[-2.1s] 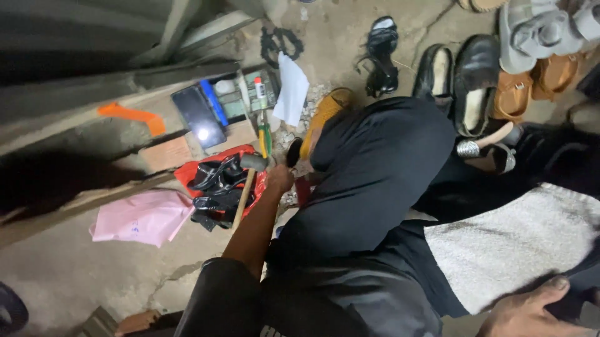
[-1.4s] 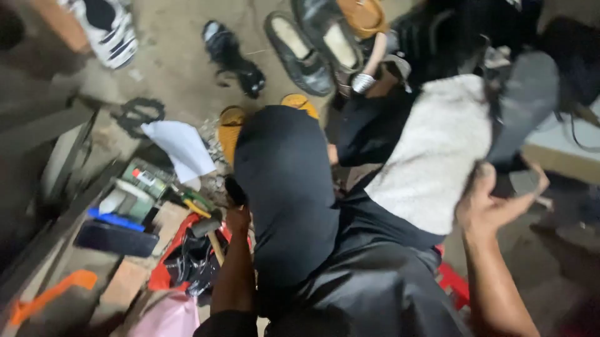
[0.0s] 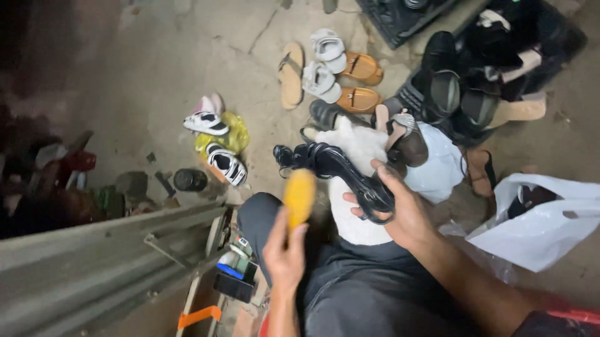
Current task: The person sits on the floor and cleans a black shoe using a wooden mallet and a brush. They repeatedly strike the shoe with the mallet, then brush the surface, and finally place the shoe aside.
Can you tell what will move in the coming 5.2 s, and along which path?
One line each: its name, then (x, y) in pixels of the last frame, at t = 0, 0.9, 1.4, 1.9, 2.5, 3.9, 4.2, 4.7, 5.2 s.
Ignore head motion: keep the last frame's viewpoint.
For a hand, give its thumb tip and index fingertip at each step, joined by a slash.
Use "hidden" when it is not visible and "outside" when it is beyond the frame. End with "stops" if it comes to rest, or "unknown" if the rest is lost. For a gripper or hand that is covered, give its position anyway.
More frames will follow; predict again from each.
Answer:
black strappy heeled sandal: (345, 176) (361, 151) (363, 152) (370, 159) (382, 168) (385, 171) (386, 167) (381, 168) (382, 175)
yellow wooden shoe brush: (299, 198) (347, 161) (354, 169) (340, 146) (335, 149) (365, 174) (379, 185) (372, 168) (323, 171)
left hand: (299, 230)/(283, 214) (339, 200)/(339, 183) (345, 209)/(348, 197) (339, 181)/(334, 169) (323, 177)/(317, 167) (342, 198)/(344, 177) (347, 206)/(354, 189) (349, 196)/(351, 188) (323, 202)/(317, 185)
right hand: (381, 168)/(371, 161) (389, 148)/(373, 166) (394, 155)/(378, 168) (398, 166)/(380, 174) (404, 165)/(380, 175) (405, 180)/(387, 176) (423, 160)/(399, 164) (417, 172)/(393, 180) (413, 176)/(387, 182)

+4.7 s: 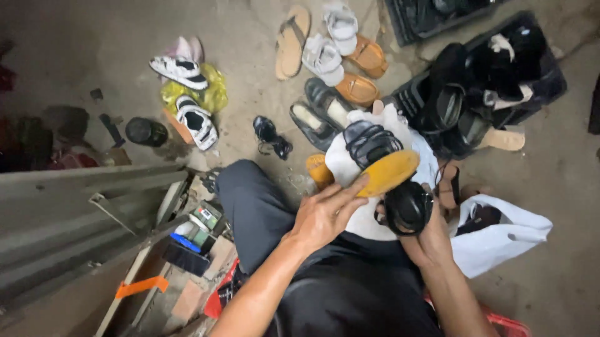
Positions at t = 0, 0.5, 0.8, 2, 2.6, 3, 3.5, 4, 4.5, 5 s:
black strappy heeled sandal: (389, 173) (391, 181) (395, 179) (397, 173) (388, 179) (395, 176) (398, 183) (392, 181) (398, 175) (395, 179)
yellow wooden shoe brush: (387, 174) (332, 165) (334, 139) (372, 171) (354, 176) (338, 172) (334, 135) (394, 193) (375, 175) (365, 167)
left hand: (358, 198)/(360, 190) (325, 197)/(323, 179) (326, 169)/(323, 153) (357, 205)/(361, 190) (339, 204)/(341, 185) (326, 200)/(325, 179) (333, 167)/(329, 149) (358, 216)/(365, 209) (362, 213)/(364, 209) (349, 202)/(353, 186)
right hand: (426, 186)/(397, 187) (423, 189)/(392, 189) (426, 188)/(398, 188) (429, 178)/(397, 185) (418, 191)/(390, 192) (423, 189)/(401, 189) (437, 188)/(403, 184) (441, 187)/(414, 187) (441, 186)/(403, 186) (424, 188)/(392, 194)

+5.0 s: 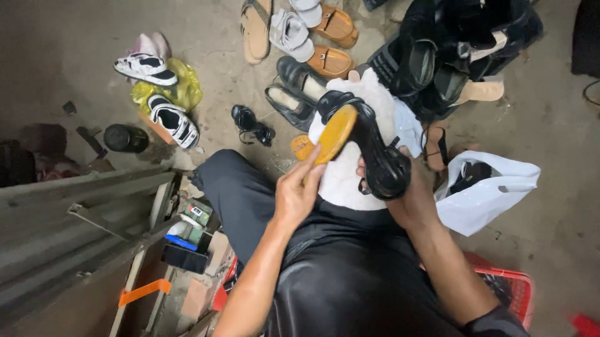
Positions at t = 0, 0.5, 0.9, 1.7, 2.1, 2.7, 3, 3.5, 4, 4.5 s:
black strappy heeled sandal: (368, 142) (359, 146) (361, 150) (371, 145) (370, 145) (377, 143) (377, 140) (382, 142) (375, 143) (376, 130)
yellow wooden shoe brush: (335, 134) (319, 143) (331, 131) (312, 119) (299, 112) (353, 157) (340, 142) (339, 144) (352, 144) (356, 208)
left hand: (325, 173)/(326, 156) (310, 175)/(305, 156) (317, 175)/(320, 157) (309, 149)/(303, 130) (304, 147)/(298, 131) (338, 189)/(338, 176) (330, 185)/(335, 185) (331, 185)/(338, 173) (334, 185)/(339, 170) (326, 223)/(334, 211)
right hand: (399, 147)/(368, 158) (383, 161)/(367, 171) (367, 163)/(367, 162) (394, 154)/(378, 152) (396, 150)/(376, 150) (403, 151)/(378, 152) (401, 152)/(380, 151) (400, 153)/(382, 150) (406, 148)/(383, 147) (403, 142)/(382, 139)

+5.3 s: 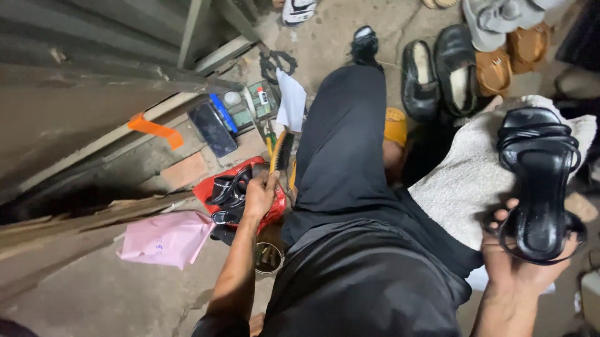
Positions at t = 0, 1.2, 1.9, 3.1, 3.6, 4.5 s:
black strappy heeled sandal: (539, 183) (517, 148) (512, 136) (495, 126) (490, 126) (520, 148)
yellow wooden shoe brush: (280, 153) (360, 111) (497, 119) (477, 150) (479, 150) (525, 140)
left hand: (276, 172)/(271, 188) (360, 135)/(349, 126) (489, 141)/(485, 106) (472, 158)/(464, 132) (470, 162)/(468, 134) (498, 182)/(528, 124)
right hand: (572, 224)/(531, 198) (496, 189)/(540, 166) (488, 171)/(536, 152) (471, 173)/(522, 148) (466, 176)/(516, 149) (502, 218)/(534, 195)

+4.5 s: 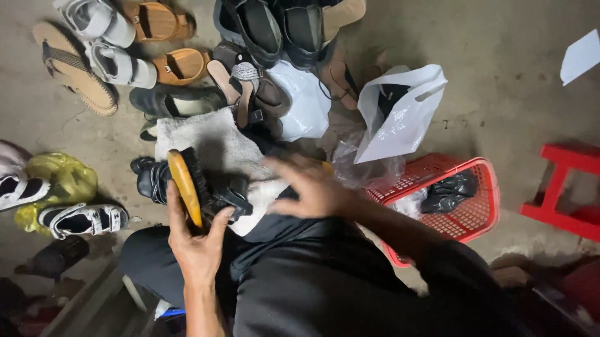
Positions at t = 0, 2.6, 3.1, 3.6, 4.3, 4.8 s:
black strappy heeled sandal: (195, 189) (201, 202) (191, 210) (193, 212) (186, 213) (195, 213)
yellow wooden shoe brush: (187, 185) (189, 189) (182, 198) (183, 207) (177, 207) (184, 204)
clear plastic bag: (364, 166) (423, 113) (426, 220) (396, 232) stops
left hand: (227, 211)/(168, 186) (240, 219)/(172, 195) (233, 224)/(164, 204) (236, 223)/(158, 205) (226, 227)/(162, 209) (237, 226)/(171, 208)
right hand: (272, 205)/(262, 158) (468, 113)/(470, 104) (442, 234)/(437, 226) (355, 136)/(360, 125) (333, 145)/(329, 132) (421, 191)/(420, 188)

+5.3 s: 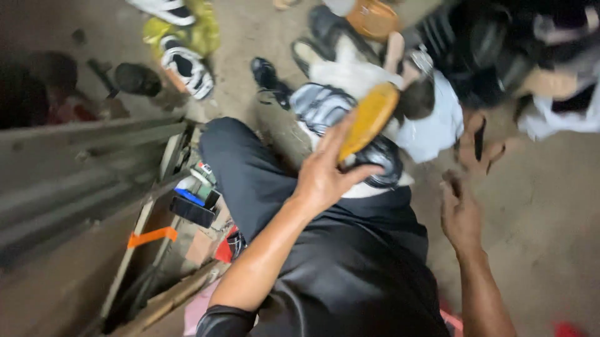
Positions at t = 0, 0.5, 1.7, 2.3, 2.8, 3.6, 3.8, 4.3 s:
black strappy heeled sandal: (347, 134) (348, 123) (362, 121) (359, 116) (352, 112) (352, 114) (352, 113) (361, 120)
yellow wooden shoe brush: (367, 120) (290, 97) (338, 116) (350, 145) (353, 142) (333, 103) (318, 122) (313, 135)
left hand: (385, 171)/(357, 113) (297, 131)/(294, 114) (322, 138)/(315, 110) (326, 157)/(333, 137) (331, 157)/(334, 140) (324, 141)/(328, 124) (313, 147)/(311, 126) (310, 159)/(306, 139)
right hand: (440, 194)/(448, 178) (355, 159)/(382, 119) (372, 159)/(396, 119) (370, 160)/(392, 120) (365, 155)/(389, 114) (360, 153)/(383, 115) (360, 151)/(383, 113) (368, 160)/(389, 114)

